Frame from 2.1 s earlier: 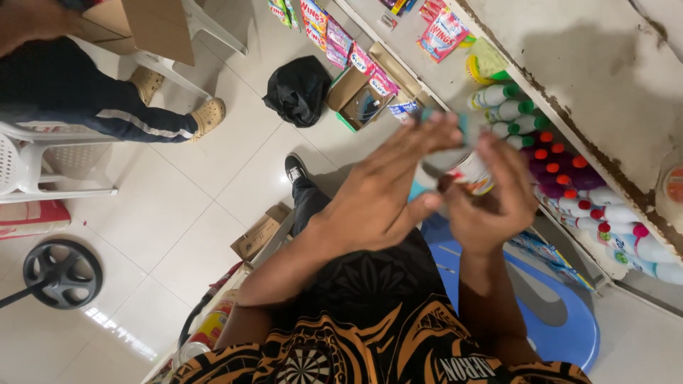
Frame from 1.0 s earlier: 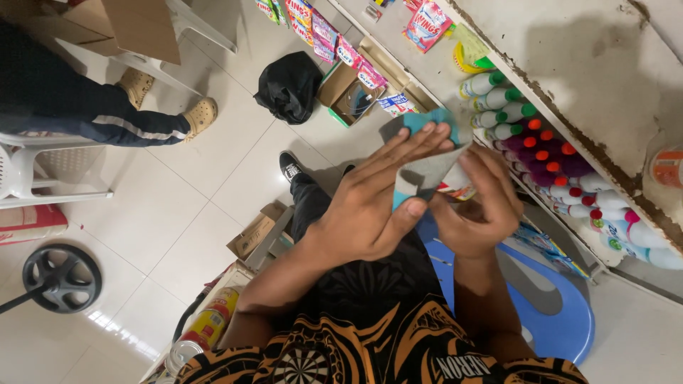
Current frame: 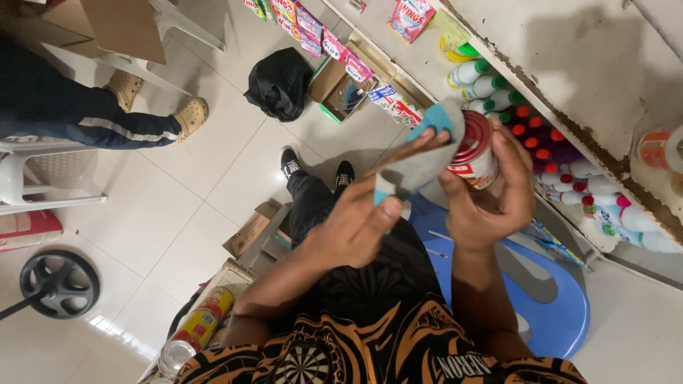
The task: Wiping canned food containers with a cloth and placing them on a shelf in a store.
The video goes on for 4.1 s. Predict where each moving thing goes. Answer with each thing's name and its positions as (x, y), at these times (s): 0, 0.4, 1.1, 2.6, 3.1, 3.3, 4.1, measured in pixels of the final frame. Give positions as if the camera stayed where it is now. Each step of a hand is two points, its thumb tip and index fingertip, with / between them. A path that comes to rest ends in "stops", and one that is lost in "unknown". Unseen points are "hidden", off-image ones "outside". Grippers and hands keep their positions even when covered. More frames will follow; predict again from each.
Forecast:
red-lidded Fiesta can: (471, 153) (457, 164) (481, 150) (461, 135) (468, 147) (443, 167) (431, 180)
blue and grey cloth: (422, 155) (403, 172) (399, 163) (417, 172) (423, 177) (401, 178) (393, 185)
left hand: (392, 204)/(400, 213) (394, 194)/(419, 200) (393, 182)/(396, 203) (414, 222)/(434, 139) (411, 243)/(428, 140) (376, 237)/(412, 136) (405, 226)/(388, 147)
right hand: (442, 167)/(497, 137) (430, 190)/(504, 147) (461, 177)/(533, 128) (428, 166)/(485, 94) (439, 182)/(498, 115) (420, 200)/(471, 129) (409, 219)/(446, 142)

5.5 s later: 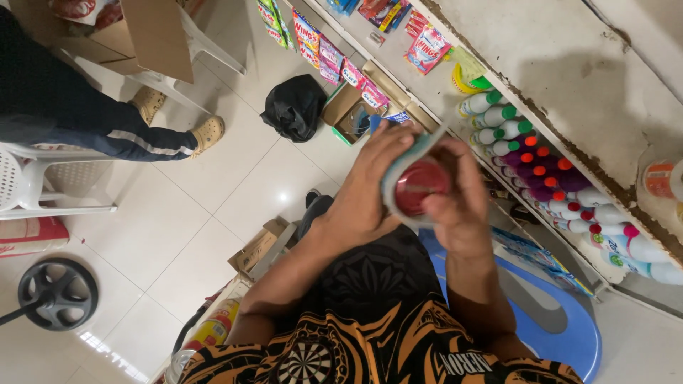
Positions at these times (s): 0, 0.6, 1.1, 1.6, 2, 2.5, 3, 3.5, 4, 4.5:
red-lidded Fiesta can: (422, 188) (450, 170) (454, 161) (455, 169) (472, 154) (457, 172) (454, 165) (427, 171) (444, 163) (466, 153)
blue and grey cloth: (403, 165) (394, 187) (402, 188) (396, 198) (408, 184) (402, 192) (402, 188) (401, 181) (396, 177) (405, 175)
left hand: (429, 216)/(413, 136) (393, 251)/(427, 135) (385, 253)/(435, 128) (358, 192)/(406, 183) (369, 174)/(417, 152) (386, 192)/(423, 187) (421, 244)/(434, 163) (397, 205)/(426, 135) (381, 209)/(425, 112) (348, 146)/(435, 112)
right hand: (417, 203)/(432, 137) (487, 176)/(470, 139) (442, 191)/(478, 149) (424, 191)/(483, 153) (438, 162)/(500, 137) (426, 185)/(483, 157) (422, 183)/(483, 149) (400, 196)/(444, 161) (415, 187)/(471, 149) (434, 176)/(495, 138)

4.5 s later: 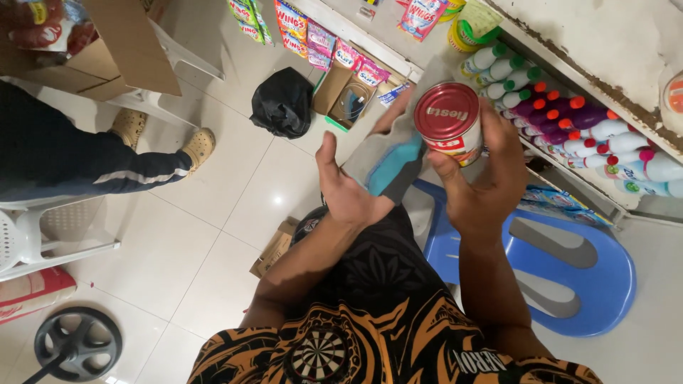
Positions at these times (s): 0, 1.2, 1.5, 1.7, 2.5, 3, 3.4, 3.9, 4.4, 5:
red-lidded Fiesta can: (450, 124) (368, 169) (378, 162) (403, 146) (404, 155) (430, 133) (446, 126) (431, 142) (423, 126) (388, 163)
blue and grey cloth: (393, 158) (367, 122) (379, 113) (362, 172) (361, 171) (378, 164) (383, 159) (386, 171) (382, 170) (405, 128)
left hand: (328, 139)/(412, 87) (286, 142)/(368, 92) (305, 138)/(381, 90) (301, 144)/(393, 99) (316, 150)/(386, 97) (317, 156)/(398, 109) (317, 164)/(397, 106) (345, 161)/(402, 110) (354, 170)/(396, 103) (330, 155)/(391, 99)
right hand: (421, 154)/(477, 103) (361, 194)/(382, 147) (370, 190)/(394, 140) (390, 170)/(429, 125) (388, 181)/(428, 137) (401, 162)/(454, 116) (411, 157)/(472, 120) (402, 173)/(456, 117) (386, 154)/(455, 109) (369, 198)/(404, 137)

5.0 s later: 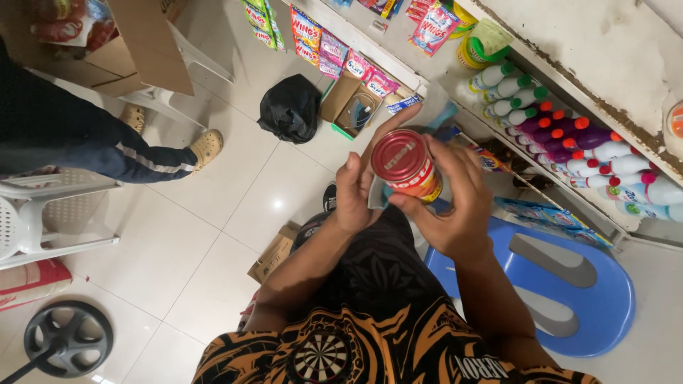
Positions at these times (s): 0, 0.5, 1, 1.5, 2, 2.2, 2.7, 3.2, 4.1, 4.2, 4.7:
red-lidded Fiesta can: (408, 166) (448, 170) (483, 144) (464, 158) (487, 119) (496, 116) (357, 180) (224, 289) (210, 293) (237, 270) (269, 222)
blue and grey cloth: (427, 133) (404, 167) (411, 172) (404, 171) (403, 168) (404, 150) (342, 145) (250, 299) (241, 345) (255, 334) (281, 256)
left hand: (352, 155)/(414, 104) (364, 144)/(420, 120) (359, 150)/(423, 123) (362, 155)/(420, 124) (341, 150)/(411, 120) (339, 140)/(405, 122) (286, 181)/(336, 122) (209, 311)/(208, 254) (219, 362)/(196, 315) (224, 347)/(201, 299) (248, 275)/(244, 225)
right hand: (386, 200)/(425, 142) (394, 190)/(472, 147) (454, 165)/(522, 139) (411, 176)/(506, 140) (452, 142)/(498, 117) (483, 139)/(536, 86) (345, 203)/(353, 152) (243, 302)/(211, 272) (238, 316)/(209, 275) (259, 299)/(236, 248) (264, 256)/(259, 197)

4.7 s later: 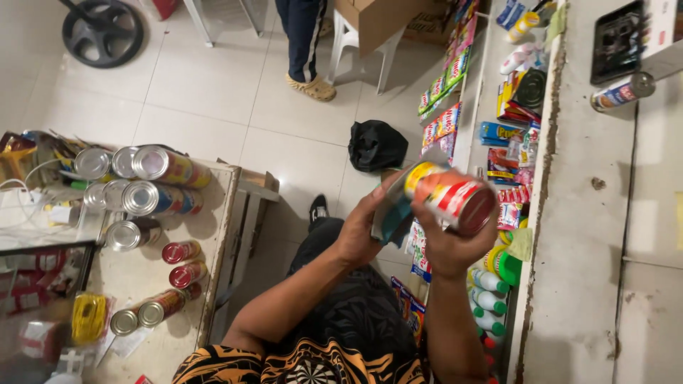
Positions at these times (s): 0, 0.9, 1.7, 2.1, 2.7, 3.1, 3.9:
red-lidded Fiesta can: (450, 197) (517, 215) (413, 178) (447, 194) (456, 175) (531, 200) (578, 296)
blue and grey cloth: (397, 210) (450, 217) (375, 198) (402, 203) (398, 193) (467, 202) (581, 279)
left hand: (375, 189)/(406, 166) (441, 184)/(472, 181) (358, 172)/(377, 137) (393, 177)/(412, 153) (385, 180)/(401, 154) (465, 182)/(482, 173) (607, 274)/(616, 274)
right hand: (412, 201)/(469, 182) (476, 202)/(536, 203) (377, 191)/(422, 156) (407, 201)/(457, 177) (417, 184)/(469, 156) (489, 194)/(561, 197) (545, 288)/(600, 310)

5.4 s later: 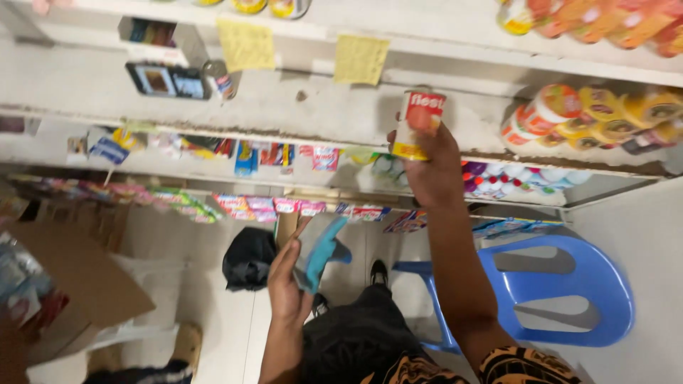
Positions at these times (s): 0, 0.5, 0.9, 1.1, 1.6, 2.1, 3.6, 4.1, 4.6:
red-lidded Fiesta can: (419, 125) (464, 31) (472, 0) outside outside outside hidden hidden hidden
blue and grey cloth: (322, 251) (312, 249) (309, 246) (315, 243) (326, 239) (334, 242) outside outside outside
left hand: (295, 245)/(311, 223) (286, 241)/(304, 220) (283, 238)/(301, 220) (289, 232)/(308, 214) (297, 225)/(319, 209) (307, 225)/(326, 209) outside outside outside
right hand: (411, 146)/(411, 117) (450, 48)/(489, 12) (457, 16)/outside (447, 9)/outside outside outside outside outside outside

